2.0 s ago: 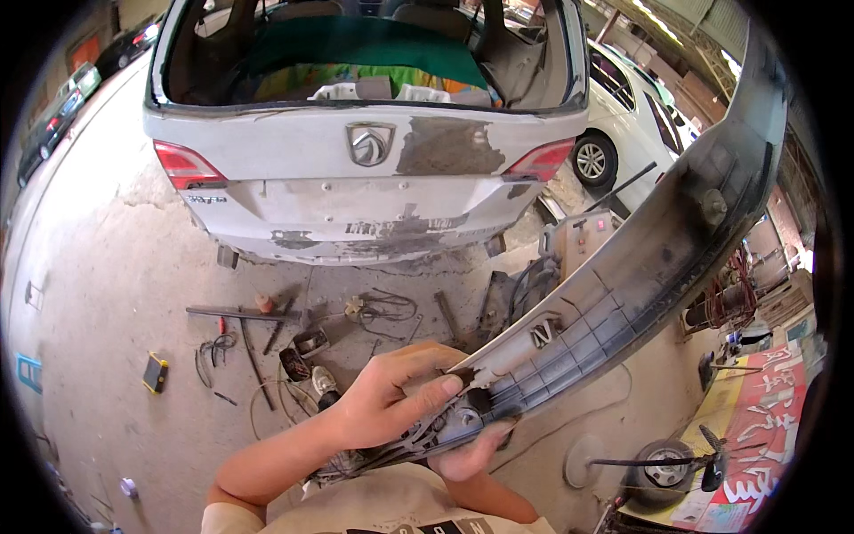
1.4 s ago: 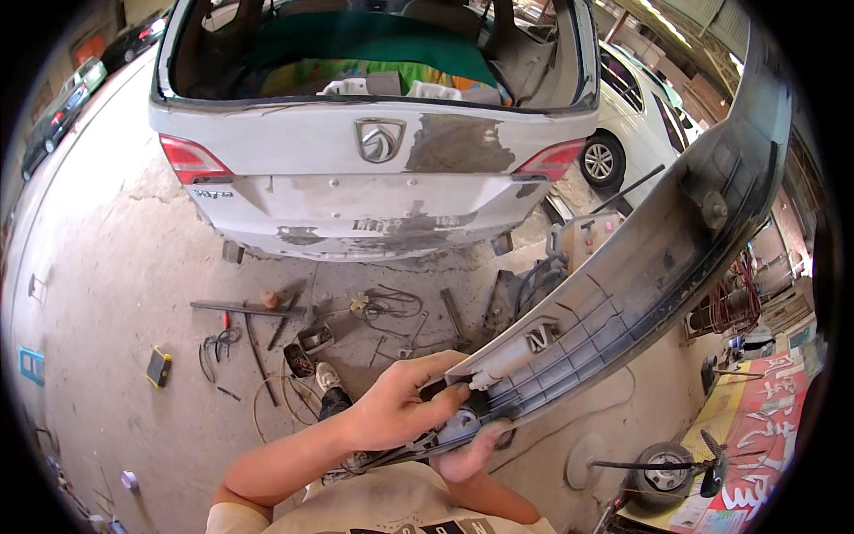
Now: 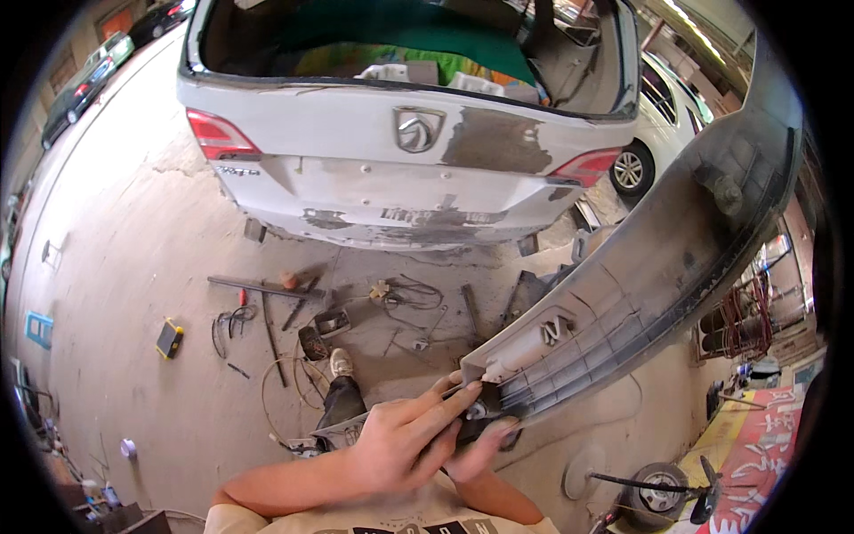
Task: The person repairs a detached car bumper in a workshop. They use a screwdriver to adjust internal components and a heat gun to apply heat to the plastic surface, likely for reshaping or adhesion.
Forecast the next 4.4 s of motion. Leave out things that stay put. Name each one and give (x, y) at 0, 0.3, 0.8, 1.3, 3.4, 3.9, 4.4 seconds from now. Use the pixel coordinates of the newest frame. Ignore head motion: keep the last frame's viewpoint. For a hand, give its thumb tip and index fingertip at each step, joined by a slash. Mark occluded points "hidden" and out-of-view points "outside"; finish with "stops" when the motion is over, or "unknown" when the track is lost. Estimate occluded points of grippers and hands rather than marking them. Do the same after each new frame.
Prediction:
long gray plastic car trim panel: (567, 344) (510, 323) (315, 235) (260, 209) (230, 440) (256, 395) (295, 367)
left hand: (445, 426)/(470, 385) (364, 409)/(374, 380) (245, 332)/(232, 300) (218, 300)/(211, 288) (287, 473)/(293, 481) (309, 450)/(304, 459) (334, 447)/(317, 460)
right hand: (514, 419)/(455, 371) (457, 415)/(407, 363) (295, 355)/(291, 320) (249, 330)/(247, 307) unknown

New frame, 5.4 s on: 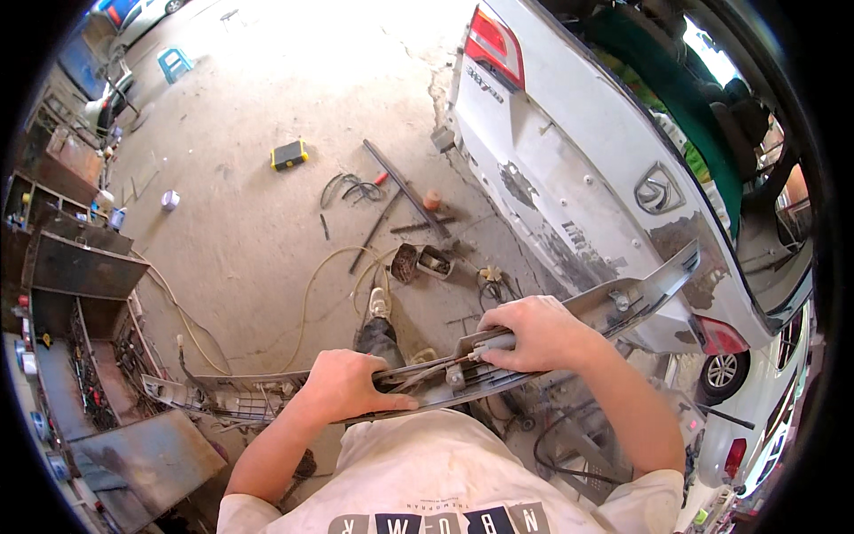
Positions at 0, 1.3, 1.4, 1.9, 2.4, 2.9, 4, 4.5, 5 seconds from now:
long gray plastic car trim panel: (447, 379) (440, 390) (441, 392) (440, 396) (446, 399) (461, 404) (471, 409) (458, 414) (456, 416)
left hand: (412, 409)/(378, 381) (409, 420)/(367, 397) (410, 421)/(367, 399) (407, 426)/(365, 403) (418, 421)/(378, 405) (442, 412)/(442, 396) (453, 415)/(455, 397) (441, 419)/(436, 405) (438, 419)/(432, 408)
right hand: (491, 356)/(492, 332) (485, 376)/(487, 353) (486, 378)/(487, 354) (499, 381)/(501, 356) (507, 385)/(517, 362) (506, 392)/(517, 367) (508, 397)/(517, 372) (497, 402)/(517, 378) (496, 402)/(516, 376)

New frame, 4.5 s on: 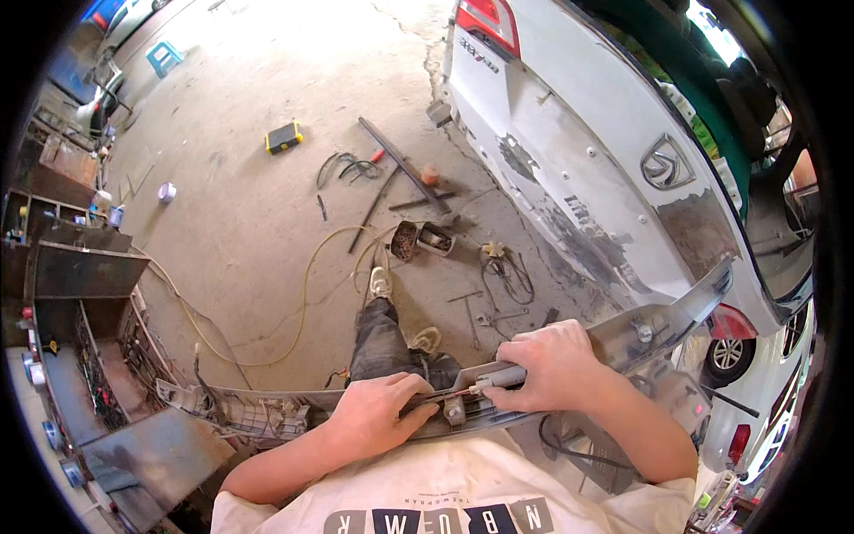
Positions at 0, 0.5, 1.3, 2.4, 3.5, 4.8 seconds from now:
long gray plastic car trim panel: (451, 406) (449, 408) (453, 405) (431, 392) (433, 361) (445, 394)
left hand: (434, 411)/(428, 395) (431, 411)/(424, 399) (421, 412)/(427, 391) (407, 392)/(402, 384) (404, 359)/(405, 349) (412, 393)/(414, 382)
right hand: (493, 394)/(515, 367) (492, 393)/(513, 366) (489, 392)/(516, 369) (461, 381)/(489, 359) (468, 348)/(495, 330) unknown

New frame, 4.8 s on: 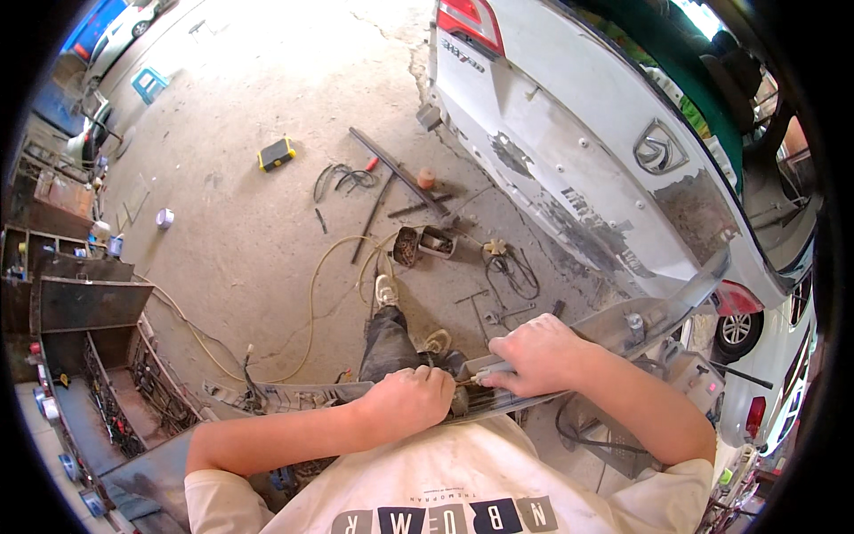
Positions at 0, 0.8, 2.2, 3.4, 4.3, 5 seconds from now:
long gray plastic car trim panel: (462, 396) (453, 397) (459, 402) (475, 404) stops
left hand: (429, 398)/(431, 387) (433, 395)/(430, 383) (447, 402)/(444, 393) (474, 392)/(474, 385) (476, 382)/(472, 375) (480, 392)/(474, 381)

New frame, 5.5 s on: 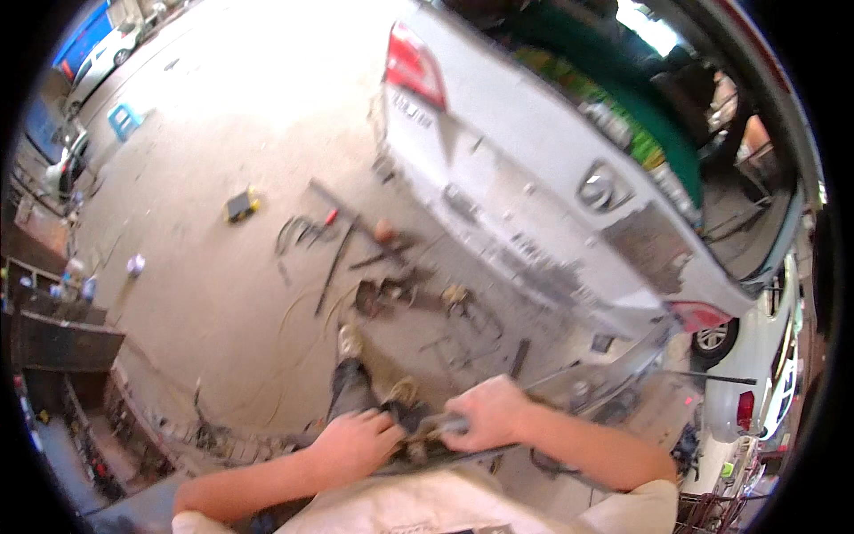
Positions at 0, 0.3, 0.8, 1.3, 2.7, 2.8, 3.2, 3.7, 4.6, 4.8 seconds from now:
long gray plastic car trim panel: (419, 447) (419, 442) (422, 434) (542, 392) (419, 456) (418, 458) (412, 458) (411, 459) (424, 459) (426, 460)
left hand: (395, 450)/(397, 436) (398, 445)/(393, 426) (392, 439)/(395, 427) (406, 431)/(404, 421) (409, 449)/(407, 439) (409, 456)/(407, 447) (402, 452)/(398, 443) (403, 452)/(397, 442) (414, 454)/(410, 443) (419, 456)/(413, 444)
right hand: (449, 439)/(465, 419) (448, 435)/(461, 415) (440, 431)/(453, 411) (442, 430)/(447, 407) (449, 450)/(459, 427) (448, 452)/(459, 429) (445, 450)/(460, 430) (444, 448)/(457, 426) (447, 451)/(461, 432) (448, 453)/(462, 432)

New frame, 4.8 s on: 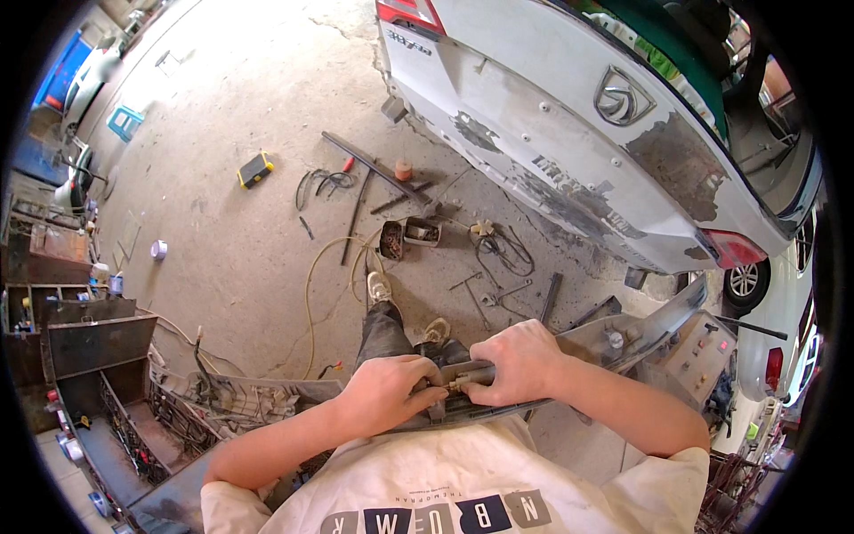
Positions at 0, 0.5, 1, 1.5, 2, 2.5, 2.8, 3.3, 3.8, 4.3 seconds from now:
long gray plastic car trim panel: (448, 400) (449, 400) (448, 404) (423, 404) (411, 396) (424, 338) (449, 321) (456, 295) (469, 308) (480, 331)
yellow-handled screwdriver: hidden hidden hidden hidden (501, 342) (501, 342) (501, 342) (500, 345) (506, 344) (517, 356)
left hand: (440, 395)/(433, 383) (440, 390)/(439, 380) (438, 397)/(437, 386) (434, 383)/(429, 388) (384, 396)/(377, 406) (389, 357)/(382, 363) (416, 337)/(412, 343) (424, 317)/(420, 321) (449, 315)/(445, 320) (460, 331)/(457, 324)
right hand: (472, 392)/(487, 368) (475, 394)/(489, 369) (475, 398)/(489, 374) (452, 383)/(468, 369) (397, 377)/(416, 375) (452, 319)/(458, 312) (495, 354)/(502, 355) (488, 363)/(500, 365) (507, 358)/(520, 360) (552, 370)/(552, 361)

